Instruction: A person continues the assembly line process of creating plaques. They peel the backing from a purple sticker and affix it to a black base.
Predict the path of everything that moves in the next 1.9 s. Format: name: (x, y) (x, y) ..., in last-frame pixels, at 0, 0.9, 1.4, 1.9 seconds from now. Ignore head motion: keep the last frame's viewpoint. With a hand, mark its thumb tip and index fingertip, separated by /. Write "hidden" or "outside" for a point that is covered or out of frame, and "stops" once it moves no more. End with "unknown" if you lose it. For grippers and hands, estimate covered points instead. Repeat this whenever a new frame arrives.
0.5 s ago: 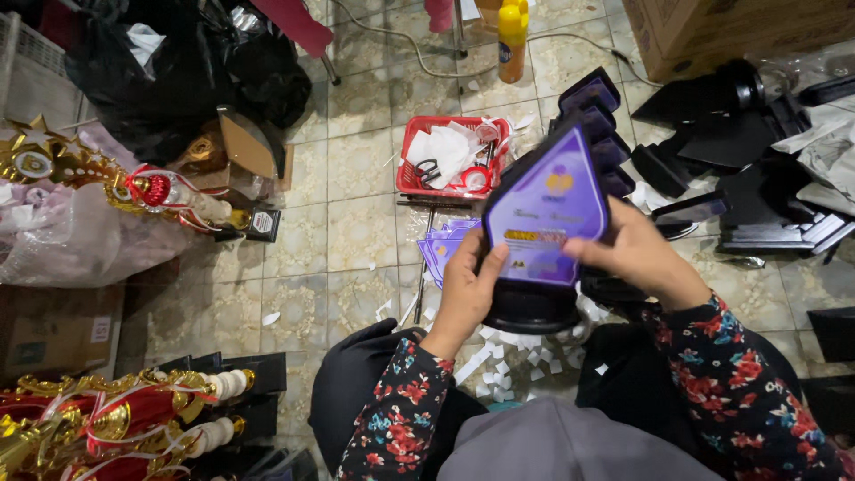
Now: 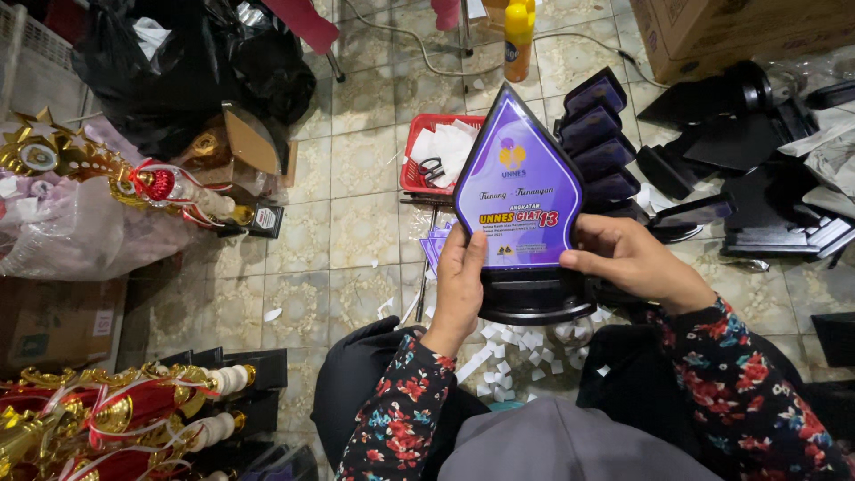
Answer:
black plaque with purple sticker: (521, 207) (561, 257) (503, 334) (526, 321)
left hand: (477, 235)/(492, 223) (509, 257)/(507, 244) (411, 245)/(436, 235) (405, 251)/(430, 244)
right hand: (555, 265)/(553, 256) (574, 259)/(579, 256) (526, 349)/(518, 331) (557, 340)/(536, 323)

